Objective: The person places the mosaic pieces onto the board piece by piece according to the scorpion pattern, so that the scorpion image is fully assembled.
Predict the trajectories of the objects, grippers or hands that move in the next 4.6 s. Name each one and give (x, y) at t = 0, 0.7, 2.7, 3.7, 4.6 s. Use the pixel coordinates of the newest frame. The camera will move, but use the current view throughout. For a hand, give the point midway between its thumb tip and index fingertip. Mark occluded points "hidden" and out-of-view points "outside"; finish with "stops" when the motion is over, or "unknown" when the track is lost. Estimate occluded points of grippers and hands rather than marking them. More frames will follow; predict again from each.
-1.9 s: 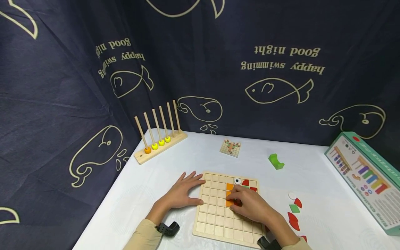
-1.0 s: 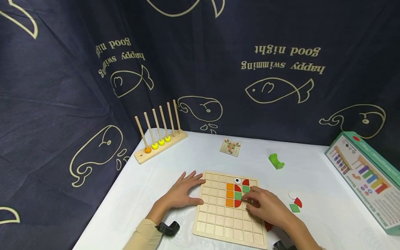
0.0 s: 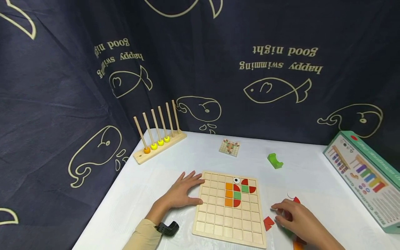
orange square tile: (298, 246) (298, 246) (293, 240) (284, 217) (280, 208)
red quarter-circle tile: (290, 215) (290, 215) (290, 215) (278, 202) (274, 197)
red quarter-circle tile: (293, 222) (293, 222) (293, 222) (287, 202) (284, 195)
green square tile: hidden (286, 228) (286, 228) (276, 217) (274, 216)
right hand: (273, 216) (291, 238) (289, 245) (281, 222) (279, 212)

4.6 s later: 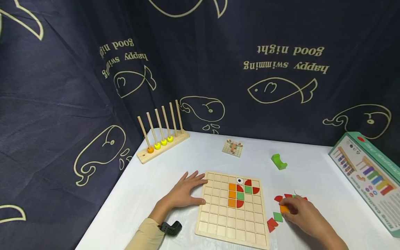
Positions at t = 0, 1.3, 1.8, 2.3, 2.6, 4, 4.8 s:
orange square tile: (284, 209) (279, 209) (279, 209) (278, 209) (276, 208) (256, 207) (241, 209)
right hand: (282, 213) (279, 212) (278, 213) (278, 214) (276, 211) (254, 210) (239, 211)

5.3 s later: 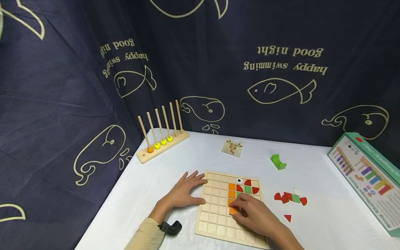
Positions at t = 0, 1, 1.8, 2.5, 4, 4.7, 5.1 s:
right hand: (232, 212) (230, 214) (230, 215) (230, 215) (267, 199) (277, 196) (276, 198)

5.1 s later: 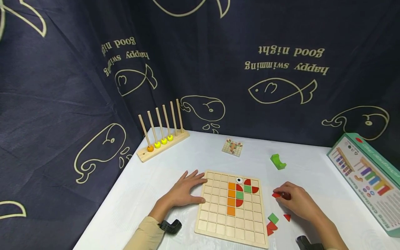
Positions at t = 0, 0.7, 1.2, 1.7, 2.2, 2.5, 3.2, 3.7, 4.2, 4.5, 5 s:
red quarter-circle tile: (276, 195) (268, 190) (263, 187) (255, 185) (250, 182) (247, 181) (239, 179) (232, 178) (225, 176) (221, 175) (218, 175)
right hand: (276, 197) (268, 192) (263, 190) (255, 187) (250, 185) (246, 183) (238, 182) (232, 180) (223, 178) (220, 178) (216, 178)

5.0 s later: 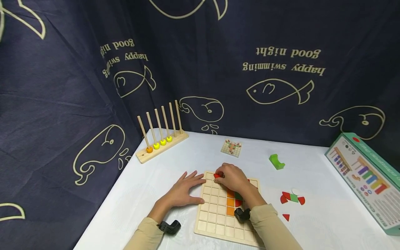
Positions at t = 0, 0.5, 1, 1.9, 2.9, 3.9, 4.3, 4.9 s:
red quarter-circle tile: (286, 196) (286, 196) (286, 196) hidden (286, 194) (277, 190) (265, 187) (245, 183)
right hand: (216, 179) (215, 179) (215, 179) (247, 179) (289, 197) (279, 193) (266, 190) (245, 185)

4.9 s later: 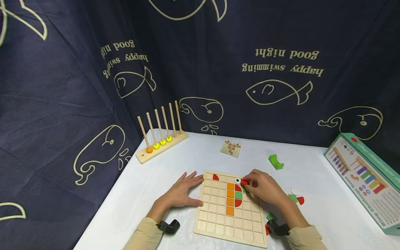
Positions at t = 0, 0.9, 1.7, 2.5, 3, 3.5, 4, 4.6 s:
red quarter-circle tile: (244, 183) (227, 180) (218, 181) (212, 181) (210, 182) stops
right hand: (245, 185) (228, 182) (219, 182) (213, 183) (210, 184) (209, 184) (210, 184) (218, 181)

